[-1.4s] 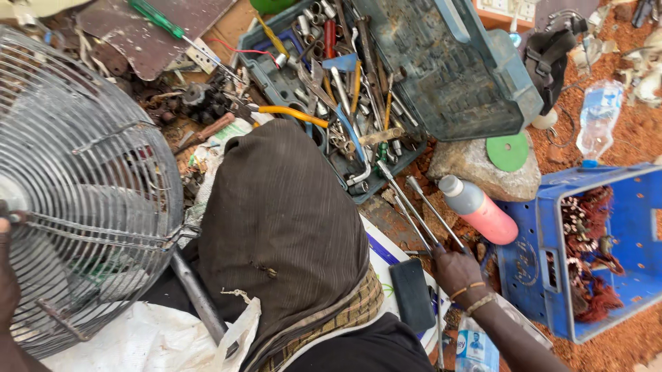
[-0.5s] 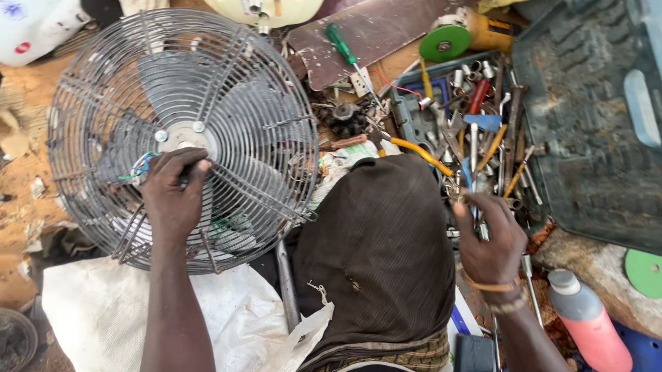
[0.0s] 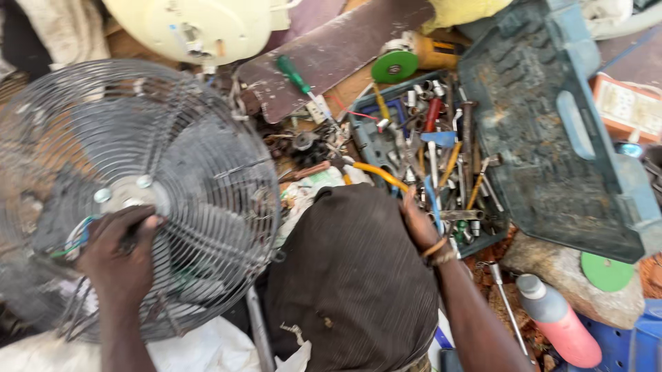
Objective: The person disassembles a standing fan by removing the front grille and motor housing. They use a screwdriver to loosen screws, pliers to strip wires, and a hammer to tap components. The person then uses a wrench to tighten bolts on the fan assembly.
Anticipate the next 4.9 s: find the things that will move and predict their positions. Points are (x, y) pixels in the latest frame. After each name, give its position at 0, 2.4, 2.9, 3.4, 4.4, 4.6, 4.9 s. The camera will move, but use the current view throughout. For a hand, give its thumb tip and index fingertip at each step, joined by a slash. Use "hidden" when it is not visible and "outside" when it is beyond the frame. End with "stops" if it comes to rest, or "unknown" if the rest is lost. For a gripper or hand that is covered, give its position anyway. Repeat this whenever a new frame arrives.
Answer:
round metal fan with wire grille: (129, 196) hidden (140, 193) (139, 199) (149, 192) (150, 191) (146, 198)
T-handle socket wrench with black grip: hidden hidden (567, 340) (396, 238) (29, 227) (43, 185) (91, 182)
right hand: (395, 188)/(380, 197) (488, 359)/(494, 345) (533, 289)/(549, 278) (389, 210)/(416, 171) (19, 228)/outside (31, 193)/(35, 153) (82, 179)/(95, 149)

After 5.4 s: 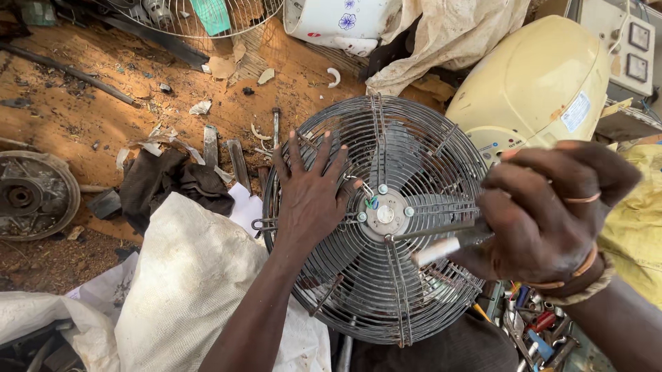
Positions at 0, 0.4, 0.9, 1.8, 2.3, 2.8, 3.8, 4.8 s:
T-handle socket wrench with black grip: (465, 227) (456, 247) (495, 240) (503, 217) (460, 194) (533, 274) (498, 227) (559, 208)
left hand: (359, 179)/(341, 147) (360, 183)/(340, 151) (429, 229)/(431, 183) (536, 325)/(483, 202) (494, 237)/(464, 221) (514, 258)/(485, 267) (497, 232)/(466, 246) (499, 220)/(485, 236)
right hand: (444, 244)/(491, 216) (503, 285)/(498, 301) (498, 268)/(517, 189) (482, 139)/(476, 127) (434, 339)/(436, 258) (485, 196)/(475, 168) (574, 246)/(555, 206) (428, 238)/(433, 210)

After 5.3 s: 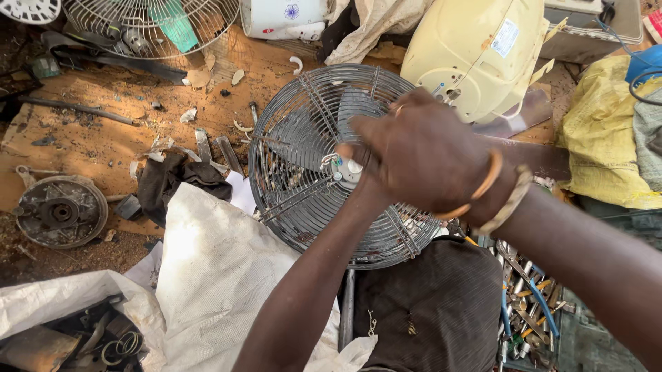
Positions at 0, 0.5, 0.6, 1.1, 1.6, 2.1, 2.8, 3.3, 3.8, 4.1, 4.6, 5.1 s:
T-handle socket wrench with black grip: (450, 114) (441, 119) (373, 109) (370, 141) (385, 149) (399, 132) (400, 143) (399, 138) (403, 125) (422, 122) (435, 142) (448, 161)
left hand: (437, 144)/(432, 158) (421, 152)/(418, 147) (399, 146)/(397, 153) (387, 146)/(388, 158) (408, 147)/(399, 169) (415, 142)/(391, 172) (414, 150)/(392, 170) (410, 148)/(399, 167) (410, 137)/(390, 162) (418, 140)/(404, 160) (449, 154)/(437, 157) (441, 160)/(432, 167)
right hand: (369, 143)/(376, 128) (369, 157)/(379, 141) (392, 149)/(391, 112) (427, 119)/(424, 83) (461, 110)/(443, 120) (477, 143)/(457, 149) (470, 182)/(460, 182) (458, 189)/(445, 185) (455, 180)/(439, 176) (468, 173)/(451, 169) (389, 115)/(391, 114) (421, 88)/(426, 86)

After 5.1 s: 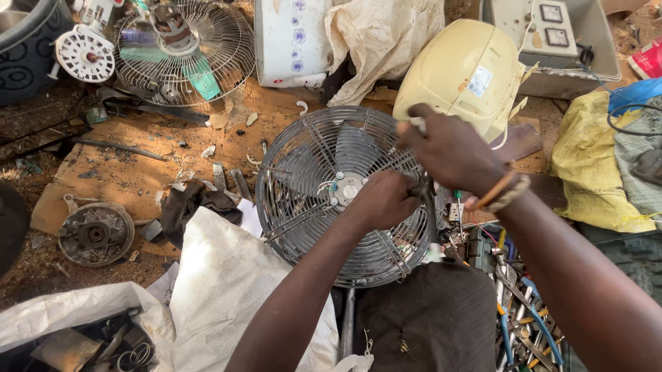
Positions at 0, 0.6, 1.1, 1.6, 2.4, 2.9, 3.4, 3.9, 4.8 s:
T-handle socket wrench with black grip: (426, 186) (422, 185) (443, 205) (431, 155) (454, 196) (462, 210) (417, 145) (383, 136) (365, 128)
left hand: (424, 186)/(418, 193) (424, 177)/(409, 184) (433, 184)/(425, 183) (410, 160)/(412, 157) (371, 209)/(362, 200) (123, 329)/(116, 320) (113, 359)/(109, 342) (138, 315)/(129, 306) (353, 78)/(339, 104)
right hand: (393, 125)/(402, 124) (394, 128)/(396, 123) (384, 147)/(392, 150) (368, 188)/(349, 168) (428, 195)/(430, 185) (477, 201)/(471, 195) (434, 116)/(431, 134) (374, 110)/(371, 117) (369, 148)/(373, 135)

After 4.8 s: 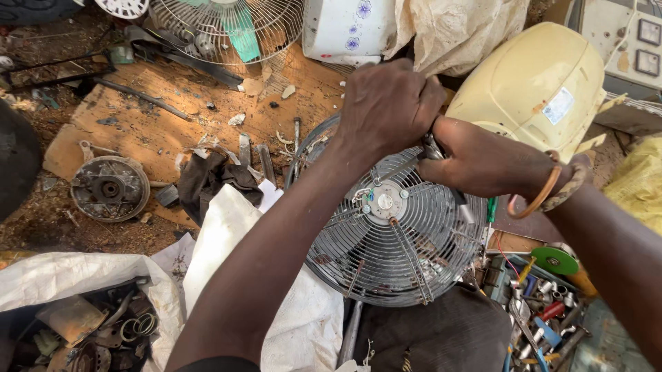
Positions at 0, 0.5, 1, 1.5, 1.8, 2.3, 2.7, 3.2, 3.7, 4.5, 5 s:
T-handle socket wrench with black grip: (428, 145) (420, 141) (432, 134) (418, 144) (411, 148) (410, 153) (425, 146) (435, 149) (435, 147) (430, 154) (436, 142)
left hand: (433, 86)/(405, 111) (417, 166)/(409, 140) (409, 141)/(433, 136) (452, 156)/(454, 161) (420, 162)/(415, 149) (396, 175)/(404, 154) (406, 181)/(396, 162) (376, 189)/(385, 173) stops
right hand: (426, 167)/(433, 151) (433, 135)/(417, 75) (362, 187)/(334, 157) (376, 166)/(364, 116) (469, 133)/(475, 108) (391, 170)/(401, 151) (397, 166)/(411, 149) (408, 163)/(415, 143) (408, 168)/(418, 152) (405, 160)/(420, 141) (409, 163)/(415, 154)

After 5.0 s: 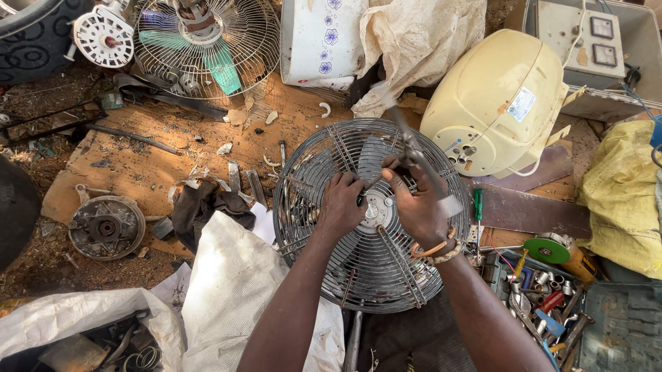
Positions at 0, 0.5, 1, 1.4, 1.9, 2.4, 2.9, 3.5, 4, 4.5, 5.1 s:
T-handle socket wrench with black grip: (410, 150) (477, 195) (425, 208) (407, 203) (417, 216) (401, 226) (395, 220) (393, 216) (392, 214) (344, 157) (417, 168)
left hand: (367, 199)/(366, 184) (271, 216)/(262, 205) outside/(74, 360) (90, 347)/(71, 340) (400, 216)/(390, 174) (368, 208)/(358, 190) (391, 248)/(367, 244) (428, 268)/(433, 232) (409, 209)/(403, 221) (387, 176)/(398, 167) (411, 239)/(399, 237)
right hand: (385, 172)/(390, 163) (450, 193)/(452, 185) (404, 210)/(408, 202) (382, 213)/(387, 206) (443, 230)/(439, 207) (426, 220)/(421, 217) (398, 141)/(393, 135) (298, 249)/(283, 220) (405, 248)/(392, 176) (320, 261)/(294, 218) (324, 180)/(317, 162)

